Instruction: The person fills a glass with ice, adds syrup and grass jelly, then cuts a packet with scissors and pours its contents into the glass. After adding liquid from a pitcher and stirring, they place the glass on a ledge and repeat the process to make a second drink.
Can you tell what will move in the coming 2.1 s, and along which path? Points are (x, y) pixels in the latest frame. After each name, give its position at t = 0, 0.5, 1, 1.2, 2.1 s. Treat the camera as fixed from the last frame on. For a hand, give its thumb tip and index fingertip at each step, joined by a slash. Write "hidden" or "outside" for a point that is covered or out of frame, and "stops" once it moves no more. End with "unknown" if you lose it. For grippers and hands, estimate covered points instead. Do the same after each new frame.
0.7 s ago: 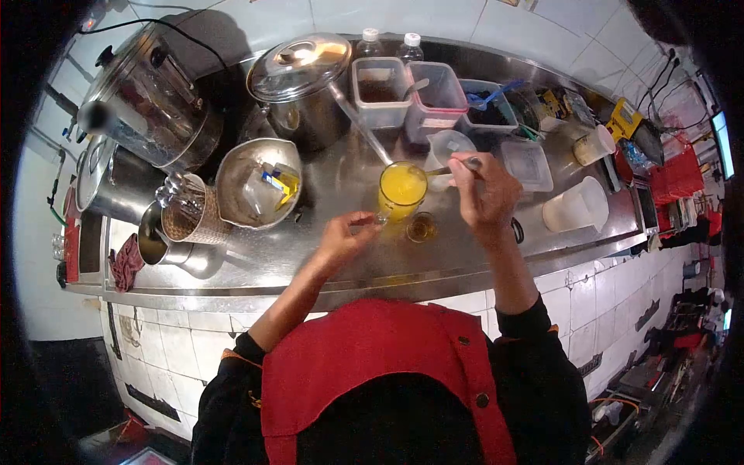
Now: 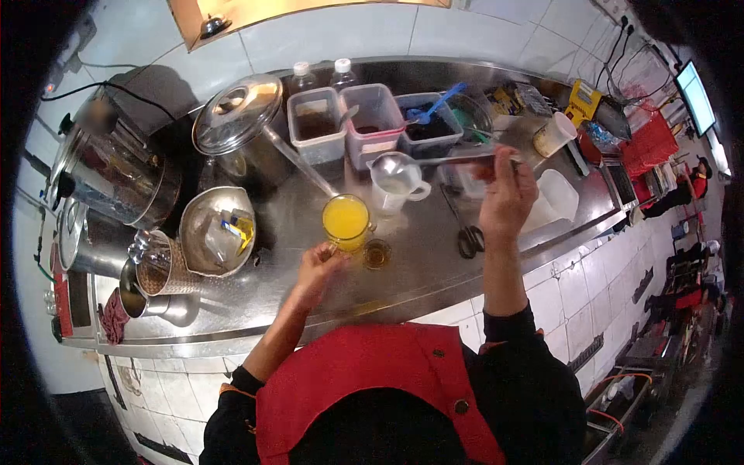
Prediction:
glass mug of orange drink: (346, 223) (326, 221) (267, 39) outside outside
long metal stirring spoon: (451, 159) (485, 132) (478, 127) stops
left hand: (345, 258)/(346, 255) (308, 263)/(304, 264) (200, 43)/(210, 62) outside outside
right hand: (504, 155)/(497, 152) (502, 132)/(499, 136) (487, 150)/(493, 150) (435, 221)/(437, 212) (373, 270)/(376, 236)

